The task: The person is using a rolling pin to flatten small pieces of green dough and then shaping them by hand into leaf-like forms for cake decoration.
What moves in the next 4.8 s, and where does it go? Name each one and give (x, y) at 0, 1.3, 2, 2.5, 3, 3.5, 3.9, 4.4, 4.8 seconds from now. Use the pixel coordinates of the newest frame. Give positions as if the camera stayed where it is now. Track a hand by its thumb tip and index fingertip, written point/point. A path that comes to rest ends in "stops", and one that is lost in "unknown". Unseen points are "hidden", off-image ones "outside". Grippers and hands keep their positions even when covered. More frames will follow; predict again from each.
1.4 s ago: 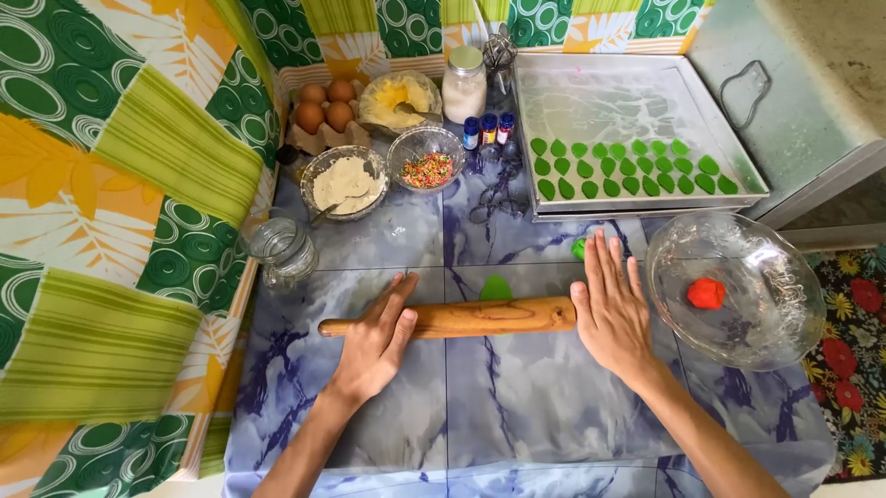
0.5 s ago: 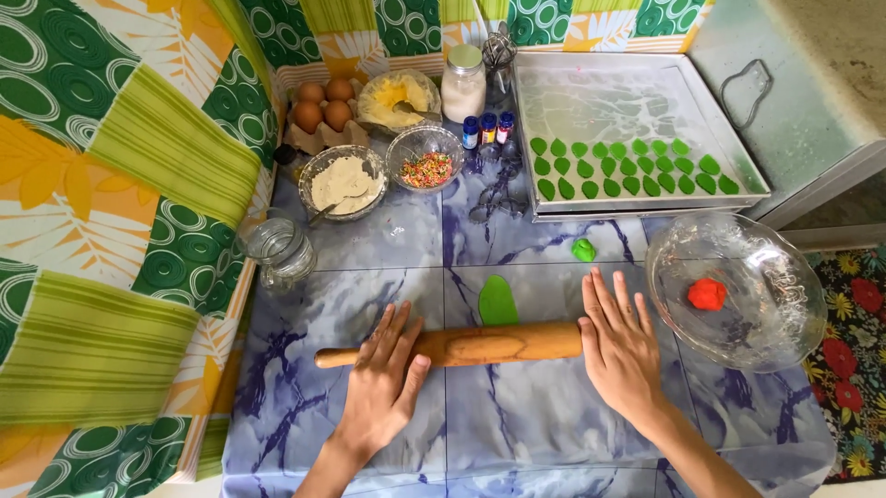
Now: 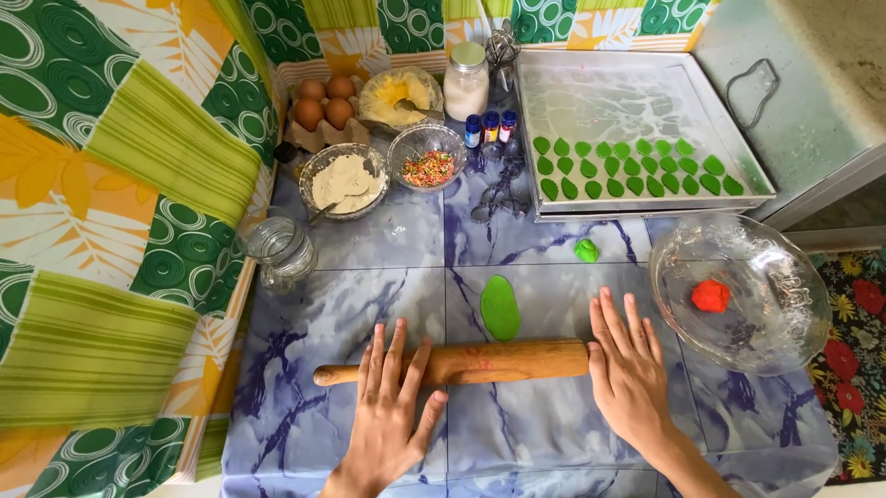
wooden rolling pin: (485, 364) (480, 296) (481, 269) (479, 278) (480, 301) (484, 327) (487, 344) (480, 299) (482, 285)
flattened green dough piece: (500, 307) (504, 310) (503, 271) (504, 286) (498, 282) (500, 299) (502, 304) stops
left hand: (443, 396)/(428, 341) (431, 265)/(401, 224) (429, 224)/(403, 192) (427, 249)/(416, 216) (430, 292)/(424, 261) (432, 340)/(422, 299) (437, 375)/(423, 334) (431, 279)/(421, 251) (429, 244)/(416, 210)
right hand: (596, 347)/(591, 302) (575, 263)/(588, 217) (571, 226)/(590, 180) (571, 240)/(589, 194) (577, 275)/(585, 229) (586, 306)/(587, 261) (594, 335)/(594, 288) (577, 262)/(579, 218) (575, 252)/(585, 208)

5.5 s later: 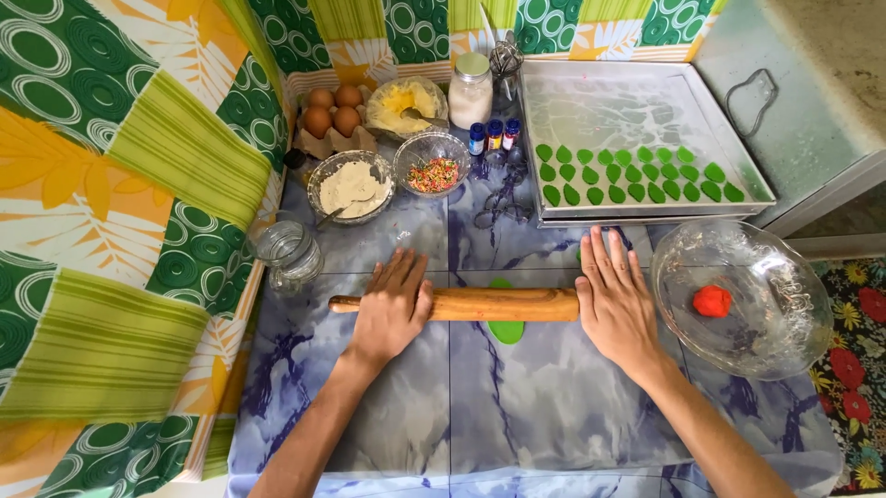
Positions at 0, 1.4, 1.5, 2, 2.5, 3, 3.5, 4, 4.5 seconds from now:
wooden rolling pin: (483, 304) (484, 321) (483, 312) (481, 284) (481, 295) (483, 307) (484, 327) (486, 345) (485, 345)
flattened green dough piece: (505, 322) (505, 309) (505, 311) (503, 313) (505, 319) (505, 314) stops
left hand: (429, 282)/(427, 257) (420, 302)/(430, 273) (418, 286)/(423, 257) (418, 247)/(428, 232) (408, 246)/(429, 240) (409, 267)/(426, 256) (406, 301)/(423, 282) (410, 344)/(423, 307) (419, 347)/(412, 295)
right hand: (580, 281)/(583, 238) (583, 292)/(582, 250) (580, 281)/(580, 239) (576, 250)/(584, 206) (579, 267)/(582, 223) (582, 286)/(582, 242) (588, 314)/(585, 271) (596, 340)/(597, 294) (595, 340)/(597, 294)

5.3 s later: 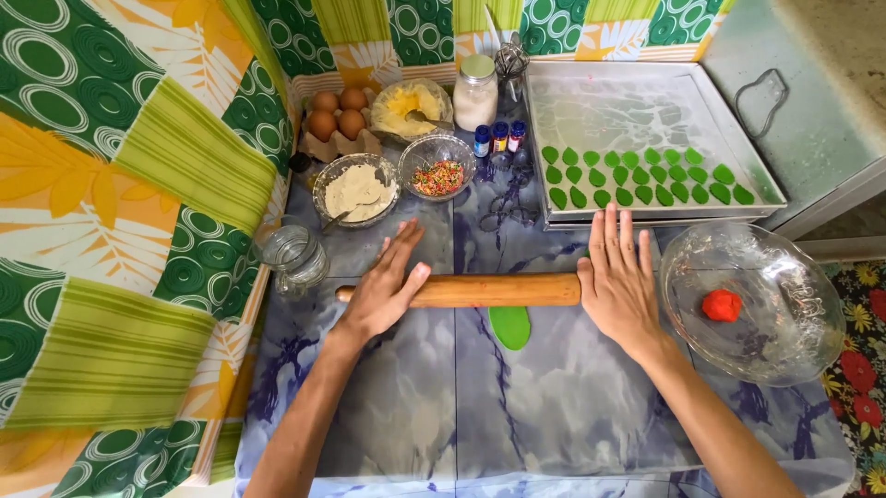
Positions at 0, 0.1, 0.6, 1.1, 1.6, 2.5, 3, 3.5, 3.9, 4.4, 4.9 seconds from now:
wooden rolling pin: (487, 290) (487, 288) (485, 275) (486, 286) (487, 304) (490, 344) (493, 360) (490, 332) (488, 308) (484, 292) (487, 309)
left hand: (429, 264)/(426, 229) (430, 265)/(426, 228) (420, 237)/(425, 225) (416, 244)/(421, 230) (423, 277)/(425, 256) (421, 351)/(424, 312) (419, 377)/(429, 337) (414, 323)/(426, 293) (413, 280)/(423, 261) (415, 255)/(422, 241) (416, 286)/(424, 264)
right hand: (583, 261)/(594, 214) (582, 256)/(596, 211) (579, 243)/(608, 187) (582, 253)/(601, 204) (585, 279)/(595, 233) (602, 334)/(598, 292) (607, 353)/(611, 311) (598, 314)/(600, 273) (586, 278)/(592, 237) (583, 262)/(596, 219) (587, 287)/(597, 244)

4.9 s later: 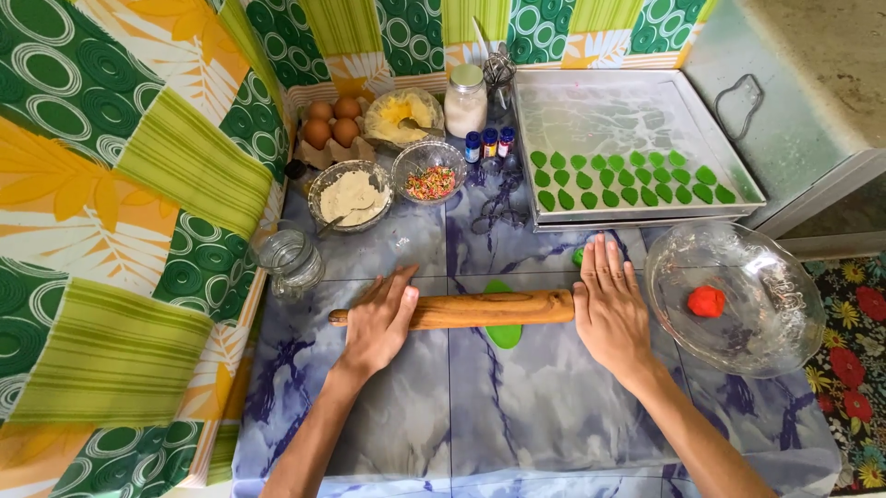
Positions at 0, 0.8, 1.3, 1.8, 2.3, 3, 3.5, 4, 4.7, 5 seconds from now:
wooden rolling pin: (480, 310) (483, 341) (483, 339) (481, 301) (480, 295) (483, 324) (487, 351) (488, 375) stops
left hand: (411, 287)/(419, 266) (407, 341)/(414, 308) (409, 342)/(413, 305) (417, 269)/(410, 243) (417, 261)/(414, 243) (413, 313)/(410, 283) (422, 368)/(418, 323) (423, 387)/(411, 363) (414, 387)/(409, 374) (412, 386)/(409, 374)
right hand: (578, 286)/(586, 244) (592, 326)/(597, 285) (592, 325)/(596, 283) (579, 277)/(587, 233) (574, 266)/(584, 224) (584, 308)/(588, 266) (599, 343)/(595, 300) (577, 325)/(585, 279) (512, 302)/(480, 292) (491, 299)/(481, 293)

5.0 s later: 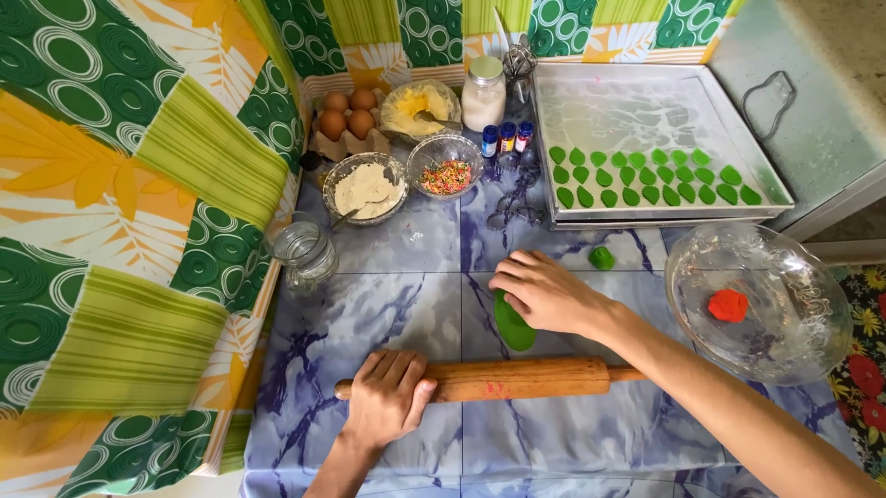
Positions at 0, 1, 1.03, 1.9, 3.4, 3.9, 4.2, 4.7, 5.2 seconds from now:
wooden rolling pin: (503, 379) (502, 380) (502, 380) (503, 380) (503, 352) (487, 302) stops
left hand: (426, 382)/(422, 370) (428, 382)/(423, 369) (428, 382)/(423, 369) (430, 381)/(424, 370) (396, 311)/(397, 297) (398, 260)/(392, 251) (396, 263)/(391, 255) (399, 227)/(392, 209) (391, 239)/(391, 217)
right hand: (505, 297)/(496, 290) (516, 304)/(527, 311) (518, 308)/(529, 311) (527, 304)/(524, 295) (612, 317)/(616, 328) (589, 277)/(596, 291) (587, 276)/(591, 282) (584, 232)/(605, 201) (578, 243)/(609, 204)

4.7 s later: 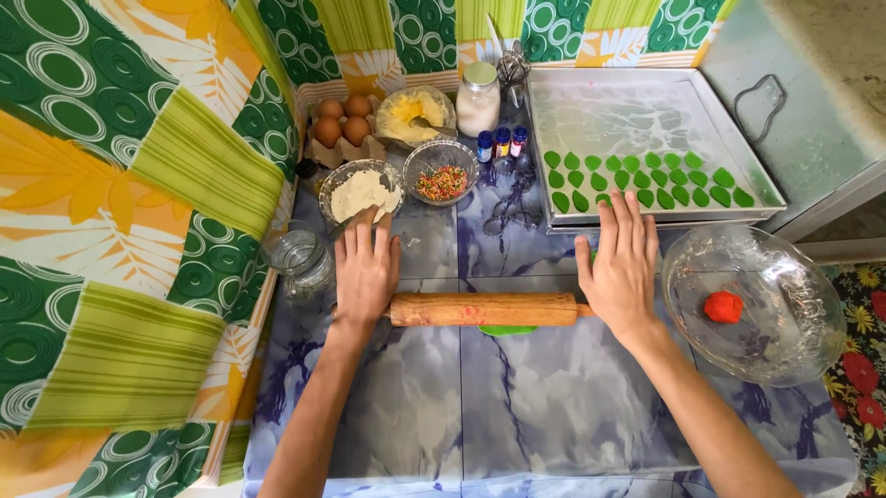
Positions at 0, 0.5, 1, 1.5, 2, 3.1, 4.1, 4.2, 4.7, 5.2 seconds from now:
wooden rolling pin: (483, 310) (485, 314) (485, 321) (484, 331) (484, 330) (481, 293) (486, 325) (486, 329) (486, 331) (485, 300)
flattened green dough piece: (508, 326) (508, 331) (507, 304) (506, 310) (506, 309) (506, 321) (508, 304) (507, 307) (507, 309) (508, 322)
left hand: (395, 234)/(387, 216) (387, 246)/(387, 224) (376, 261)/(382, 230) (377, 271)/(382, 241) (374, 270)/(380, 242) (367, 227)/(379, 196) (362, 281)/(376, 238) (361, 286)/(375, 245) (363, 283)/(375, 254) (365, 232)/(373, 208)
right hand: (580, 236)/(600, 206) (574, 247)/(604, 209) (578, 256)/(614, 213) (588, 265)/(618, 225) (601, 261)/(616, 220) (582, 213)/(597, 172) (590, 256)/(615, 216) (590, 261)/(615, 222) (608, 282)/(617, 225) (608, 257)/(616, 187)

